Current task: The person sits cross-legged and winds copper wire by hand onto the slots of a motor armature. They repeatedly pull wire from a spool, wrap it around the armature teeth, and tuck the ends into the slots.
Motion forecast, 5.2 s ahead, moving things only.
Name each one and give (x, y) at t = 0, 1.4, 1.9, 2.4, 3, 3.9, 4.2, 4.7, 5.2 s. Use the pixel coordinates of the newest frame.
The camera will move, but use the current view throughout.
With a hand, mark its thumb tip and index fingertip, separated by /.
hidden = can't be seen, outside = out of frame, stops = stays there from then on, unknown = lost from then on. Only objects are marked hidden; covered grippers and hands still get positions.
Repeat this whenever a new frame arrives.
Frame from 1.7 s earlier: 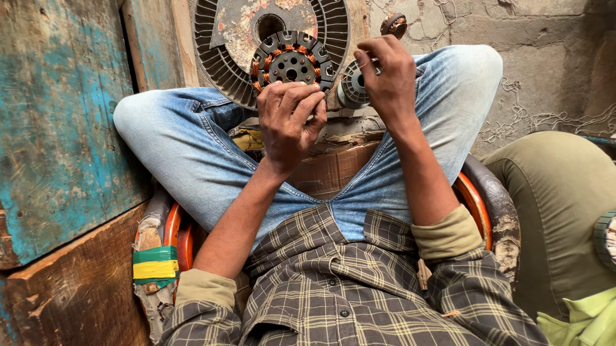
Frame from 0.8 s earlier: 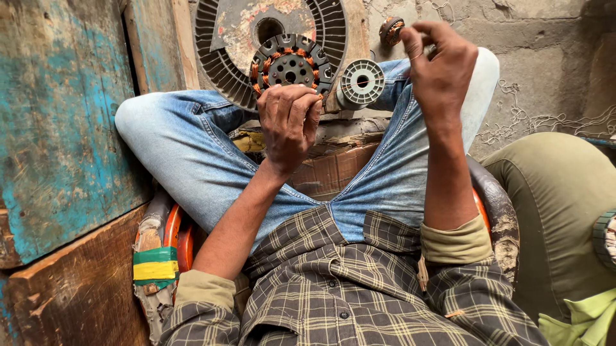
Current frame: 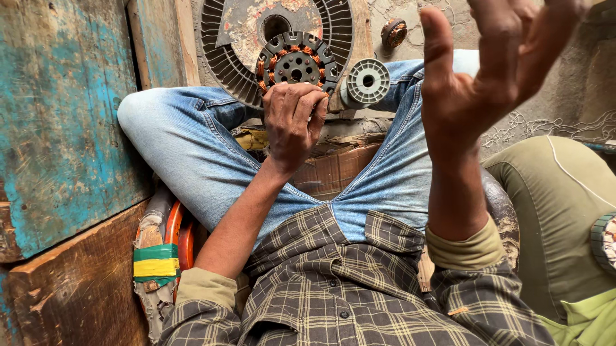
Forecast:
thin copper wire strand: hidden hidden hidden hidden (540, 36) (336, 90) (325, 97) (317, 114) (330, 85)
left hand: (327, 100)/(322, 94) (326, 99)/(320, 95) (326, 99)/(320, 96) (333, 103)/(327, 97) (328, 96)/(323, 91) (325, 92)/(318, 87) (325, 85)/(319, 82) (323, 87)/(316, 82) (331, 113)/(325, 91)

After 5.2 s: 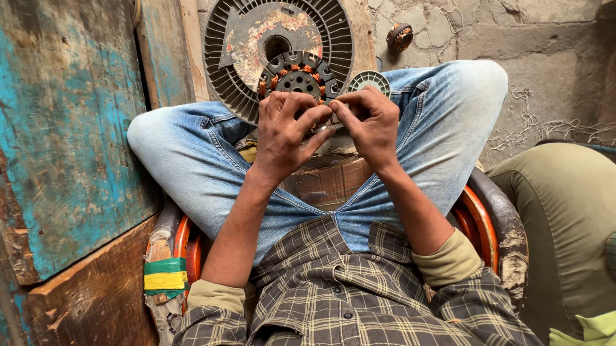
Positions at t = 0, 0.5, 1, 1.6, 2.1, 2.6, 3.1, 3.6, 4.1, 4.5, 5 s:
thin copper wire strand: (330, 104) (333, 108) (324, 126) (333, 102) (332, 108) (322, 129) (328, 105) (332, 108) (322, 129) (323, 125) (329, 103)
left hand: (332, 130)/(325, 111) (325, 124)/(323, 107) (316, 135)/(325, 106) (317, 131)/(326, 108) (316, 131)/(325, 108) (314, 134)/(321, 108) (321, 131)/(325, 109) (318, 132)/(326, 107) (320, 136)/(322, 107) (321, 137)/(320, 111) (320, 131)/(328, 110)
right hand: (333, 103)/(338, 100) (335, 117)/(336, 110) (326, 136)/(325, 127) (336, 101)/(340, 96) (333, 119)/(333, 112) (324, 138)/(323, 127) (331, 104)/(335, 99) (333, 119)/(334, 110) (324, 137)/(321, 127) (325, 128)/(326, 123) (335, 105)/(339, 100)

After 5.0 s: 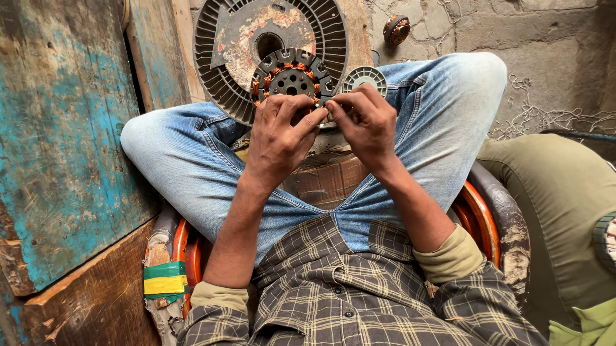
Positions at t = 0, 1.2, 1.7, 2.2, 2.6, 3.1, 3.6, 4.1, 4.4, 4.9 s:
thin copper wire strand: (325, 103) (321, 106) (331, 112) (319, 129) (316, 122) (330, 103) (328, 113) (317, 135) (323, 125) (323, 100)
left hand: (317, 131)/(324, 110) (311, 136)/(317, 108) (311, 134)/(322, 111) (311, 138)/(315, 102) (313, 138)/(317, 107) (317, 131)/(325, 111) (314, 134)/(321, 110) (315, 140)/(309, 113) (313, 140)/(310, 116) (318, 137)/(319, 107)
right hand: (331, 105)/(335, 99) (324, 110)/(328, 104) (334, 115)/(335, 110) (320, 136)/(319, 130) (317, 125)/(320, 120) (333, 104)/(337, 101) (328, 118)/(330, 114) (321, 141)/(318, 132) (327, 128)/(327, 125) (325, 102)/(331, 98)

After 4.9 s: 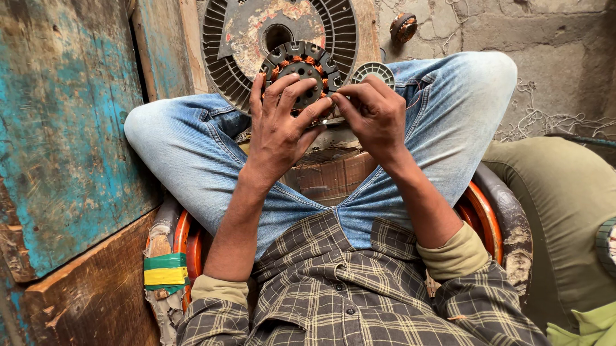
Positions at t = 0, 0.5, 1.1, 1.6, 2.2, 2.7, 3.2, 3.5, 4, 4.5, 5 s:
thin copper wire strand: (332, 94) (340, 106) (333, 114) (321, 129) (335, 111) (341, 109) (334, 111) (334, 111) (323, 125) (324, 121) (334, 108)
left hand: (324, 132)/(328, 101) (323, 129)/(329, 107) (319, 134)/(325, 99) (313, 136)/(324, 102) (317, 134)/(327, 107) (319, 126)/(330, 114) (320, 129)/(330, 113) (320, 134)/(329, 108) (319, 135)/(329, 107) (318, 131)/(331, 106) (323, 129)/(331, 115)
right hand: (335, 96)/(340, 92) (342, 111)/(346, 106) (330, 123)/(331, 118) (324, 135)/(323, 128) (341, 112)/(344, 111) (342, 110)/(343, 107) (331, 118)/(334, 112) (331, 119)/(334, 112) (322, 137)/(324, 131) (328, 123)/(326, 120) (338, 108)/(343, 108)

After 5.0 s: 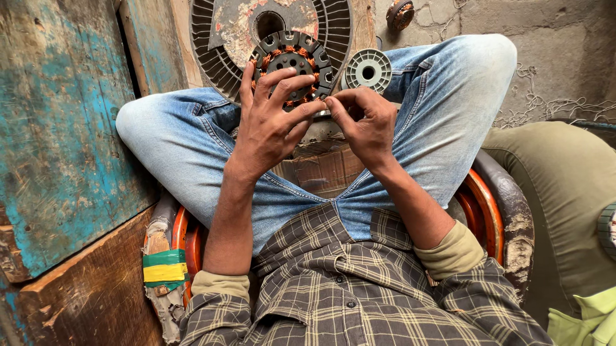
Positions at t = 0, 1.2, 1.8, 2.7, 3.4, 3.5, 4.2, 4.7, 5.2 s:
black motor armature with copper coils: (291, 73) (288, 72) (292, 73) (290, 74) (289, 72) (289, 71) (288, 72) (289, 76) (275, 72)
thin copper wire strand: (326, 99) (328, 96) (314, 120) (309, 117) (315, 119) (315, 122) (317, 113) (304, 131) (300, 122)
left hand: (315, 121)/(323, 106) (315, 120)/(321, 103) (310, 126)/(319, 97) (305, 128)/(318, 94) (308, 115)/(314, 91) (307, 115)/(315, 91) (314, 118)/(318, 94) (297, 127)/(303, 83) (299, 126)/(299, 96)
right hand: (330, 99)/(335, 98) (325, 106)/(330, 103) (319, 135)/(315, 123) (310, 128)/(319, 125) (322, 125)/(322, 117) (323, 128)/(321, 119) (321, 123)/(321, 118) (309, 142)/(310, 135) (307, 133)/(305, 127)

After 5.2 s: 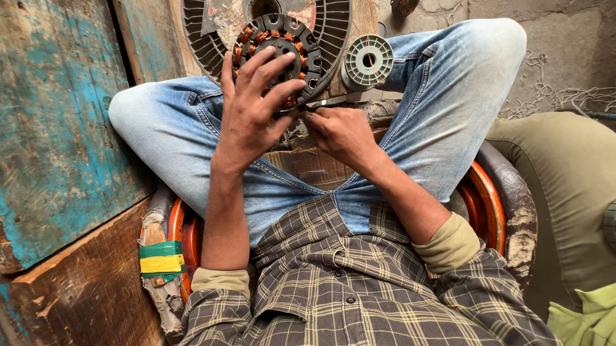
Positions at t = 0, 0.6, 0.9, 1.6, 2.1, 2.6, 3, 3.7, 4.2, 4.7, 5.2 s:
black motor armature with copper coils: (276, 60) (280, 60) (281, 58) (281, 61) (282, 59) (282, 61) (282, 59) (283, 58) (282, 59) (281, 60) (289, 67)
thin copper wire strand: (301, 112) (305, 117) (315, 98) (313, 112) (317, 87) (306, 84) (320, 74) (326, 86) (327, 89) (320, 91) (326, 95)
left hand: (300, 117)/(301, 85) (306, 106)/(301, 104) (306, 107)/(301, 105) (306, 107)/(302, 105) (306, 107)/(301, 107) (307, 108)/(299, 106) (308, 107)/(307, 97) (307, 105)/(307, 96) (307, 104)/(315, 81) (308, 108)/(312, 85) (313, 113)/(296, 69)
right hand: (308, 125)/(306, 118) (303, 126)/(304, 112) (318, 100)/(312, 103) (318, 114)/(319, 109) (319, 93)/(321, 90) (309, 86)/(316, 82) (323, 75)/(330, 75) (329, 89)/(333, 82) (329, 93)/(332, 86) (319, 95)/(324, 90) (320, 106)/(324, 101)

